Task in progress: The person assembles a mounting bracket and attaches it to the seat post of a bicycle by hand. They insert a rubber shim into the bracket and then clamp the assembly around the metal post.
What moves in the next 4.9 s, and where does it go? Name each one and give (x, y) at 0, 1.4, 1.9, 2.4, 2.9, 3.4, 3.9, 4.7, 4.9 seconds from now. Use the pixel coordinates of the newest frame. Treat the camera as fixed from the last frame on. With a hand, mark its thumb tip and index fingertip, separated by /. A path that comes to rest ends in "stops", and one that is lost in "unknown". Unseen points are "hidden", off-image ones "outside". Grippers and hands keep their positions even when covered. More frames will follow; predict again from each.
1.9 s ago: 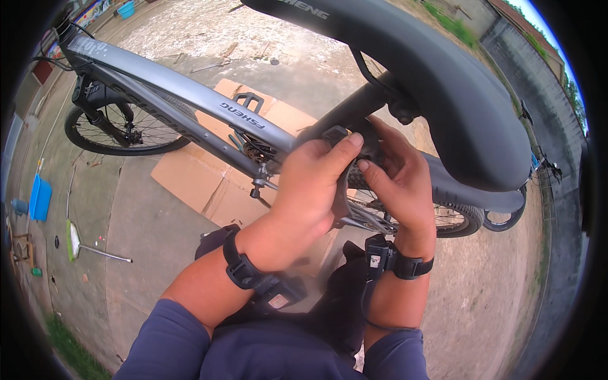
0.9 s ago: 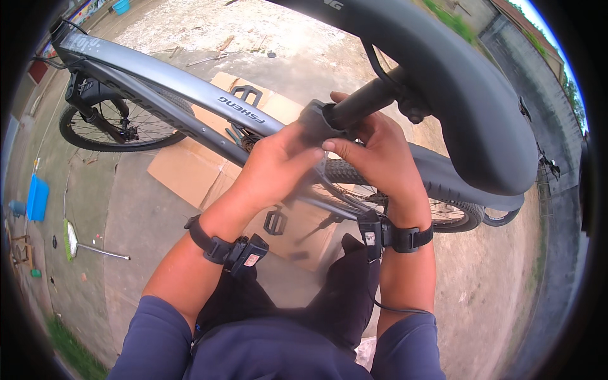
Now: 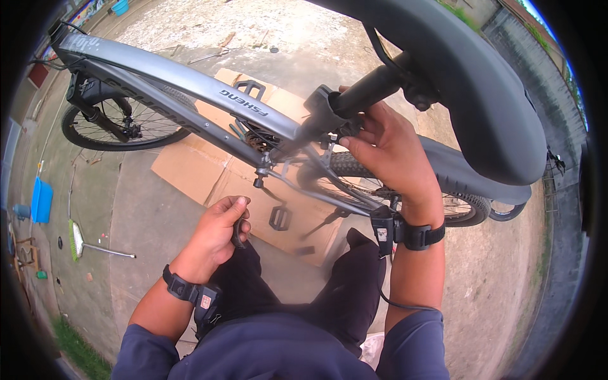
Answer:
black clamp bracket with red button: (328, 109) (333, 104) (330, 103) (332, 103) (341, 103) stops
curved black rubber shim: (237, 233) hidden (213, 203) (209, 225) (213, 222) (212, 222) hidden hidden hidden
left hand: (246, 196)/(250, 201) (305, 110)/(304, 89) (213, 167)/(221, 169) (201, 208)/(205, 199) (207, 225)/(210, 201) (208, 221)/(212, 200) (308, 134)/(307, 122) (344, 141)/(335, 96) (341, 138)/(335, 96)
right hand: (349, 138)/(342, 98) (344, 127)/(348, 102) (338, 121)/(342, 98) (340, 119)/(344, 96) (345, 118)/(353, 96) (345, 126)/(358, 100) (352, 133)/(364, 106) (353, 134)/(372, 92) (349, 131)/(370, 90)

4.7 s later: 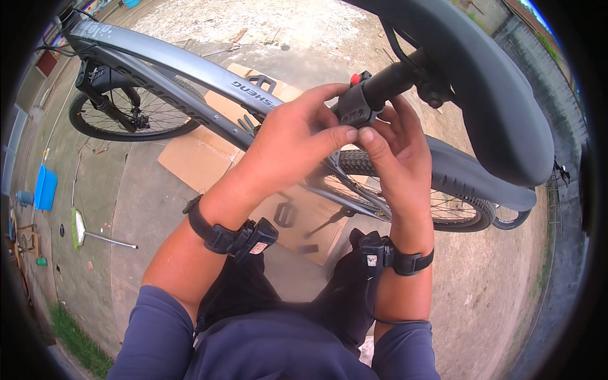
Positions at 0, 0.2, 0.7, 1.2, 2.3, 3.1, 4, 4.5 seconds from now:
black clamp bracket with red button: (356, 103) (355, 101) (352, 102) (355, 84) (409, 127) (348, 164) (327, 166) (356, 164)
left hand: (353, 137)/(346, 92) (351, 134)/(346, 92) (342, 134)/(344, 92) (343, 100)/(348, 81) (324, 130)/(327, 121) (327, 156)/(335, 138) (321, 142)/(323, 132) (329, 161)/(339, 135)
right hand: (363, 129)/(383, 89) (359, 127)/(381, 87) (356, 129)/(370, 83) (369, 112)/(369, 89) (433, 146)/(419, 130) (379, 166)/(353, 151) (321, 194)/(338, 131) (353, 179)/(381, 143)

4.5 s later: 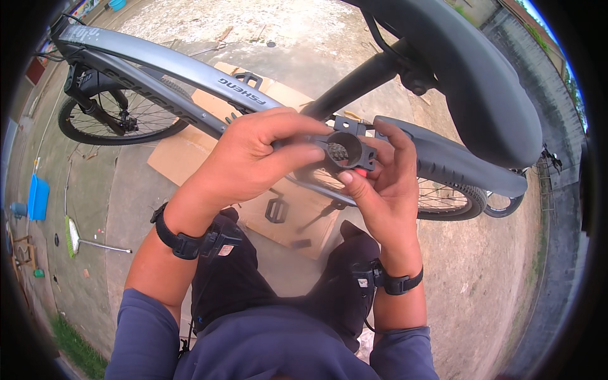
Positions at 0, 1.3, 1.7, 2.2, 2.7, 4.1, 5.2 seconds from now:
black clamp bracket with red button: (346, 156) (371, 114) (372, 111) (367, 104) (369, 113) (345, 94) (355, 99)
curved black rubber shim: hidden hidden hidden hidden hidden (259, 108) (342, 62)
left hand: (318, 154)/(328, 128) (373, 127)/(367, 126) (381, 126)/(377, 126) (382, 108)/(374, 126) (372, 99)/(372, 122) (268, 68)/(274, 64) (339, 75)/(347, 41)
right hand: (344, 171)/(370, 134) (394, 108)/(377, 98) (400, 100)/(378, 97) (386, 89)/(373, 88) (386, 95)/(378, 78) (328, 108)/(340, 83) (330, 110)/(339, 78)

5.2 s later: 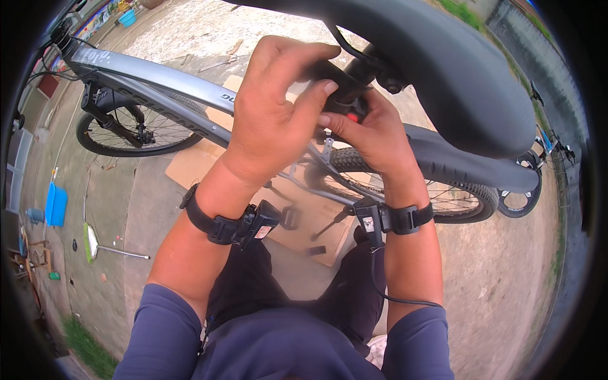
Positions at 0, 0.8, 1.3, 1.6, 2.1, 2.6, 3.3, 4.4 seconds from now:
black clamp bracket with red button: (347, 104) (336, 105) (329, 95) (329, 96) (340, 105) (341, 109) (344, 105) (342, 104)
curved black rubber shim: (323, 71) (334, 82) (335, 87) (334, 87) (332, 83) hidden hidden hidden
left hand: (322, 84)/(325, 50) (314, 78)/(336, 58) (333, 109)/(339, 63) (334, 107)/(335, 63) (334, 102)/(329, 61) (333, 93)/(330, 57) (330, 101)/(333, 68) (342, 101)/(333, 73)
right hand: (322, 117)/(332, 86) (365, 93)/(330, 79) (358, 97)/(332, 76) (355, 98)/(330, 77) (369, 84)/(333, 78) (367, 84)/(335, 78) (323, 115)/(333, 80) (320, 113)/(334, 77)

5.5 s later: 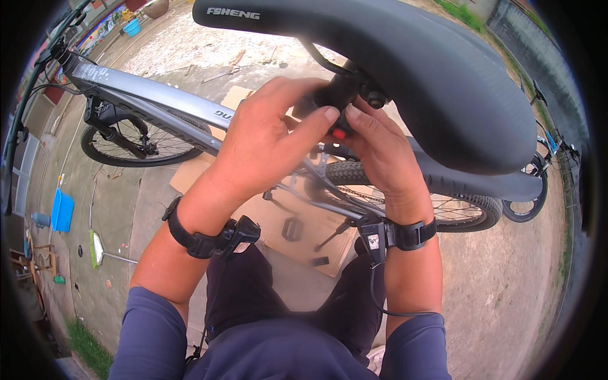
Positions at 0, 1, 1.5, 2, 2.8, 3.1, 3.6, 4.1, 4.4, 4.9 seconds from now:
black clamp bracket with red button: (331, 116) (329, 118) (327, 118) (328, 117) (330, 119) (317, 113) (323, 112) (323, 112) (325, 112) (322, 116)
left hand: (331, 114)/(324, 87) (322, 120)/(316, 89) (321, 127)/(317, 89) (323, 127)/(319, 87) (312, 124)/(321, 93) (304, 119)/(304, 91) (306, 113)/(307, 101) (306, 114)/(305, 102) (310, 115)/(309, 99) (308, 121)/(308, 93)
right hand: (355, 106)/(331, 93) (353, 108)/(339, 92) (352, 110)/(339, 97) (351, 115)/(342, 96) (324, 136)/(335, 92) (324, 135)/(337, 90) (320, 129)/(331, 93) (319, 128)/(335, 92) (318, 128)/(335, 92) (319, 133)/(335, 98)

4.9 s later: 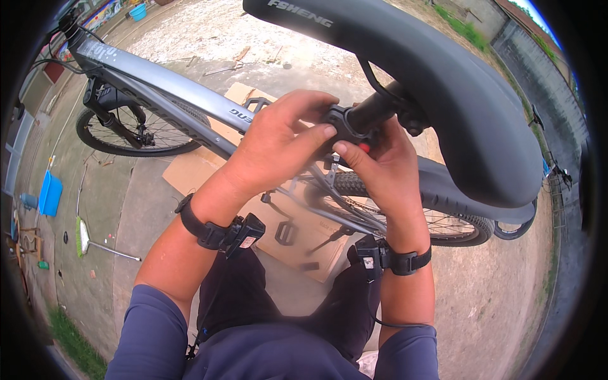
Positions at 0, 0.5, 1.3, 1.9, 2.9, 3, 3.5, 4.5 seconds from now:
short black rubber shim: (310, 266) (310, 266) (310, 266) (307, 266) (303, 262) (298, 256) (301, 269) (330, 292)
left hand: (329, 131)/(330, 103) (328, 134)/(329, 106) (236, 163)/(244, 139) (189, 236)/(191, 228) (191, 227)/(191, 220) (189, 222)/(189, 213) (270, 283)/(274, 268) (326, 291)/(330, 273)
right hand: (339, 145)/(356, 111) (338, 147)/(347, 121) (376, 230)/(386, 203) (314, 268)/(315, 263) (313, 266)/(316, 263) (308, 260)/(311, 255) (315, 275)/(319, 261) (315, 308)/(324, 267)

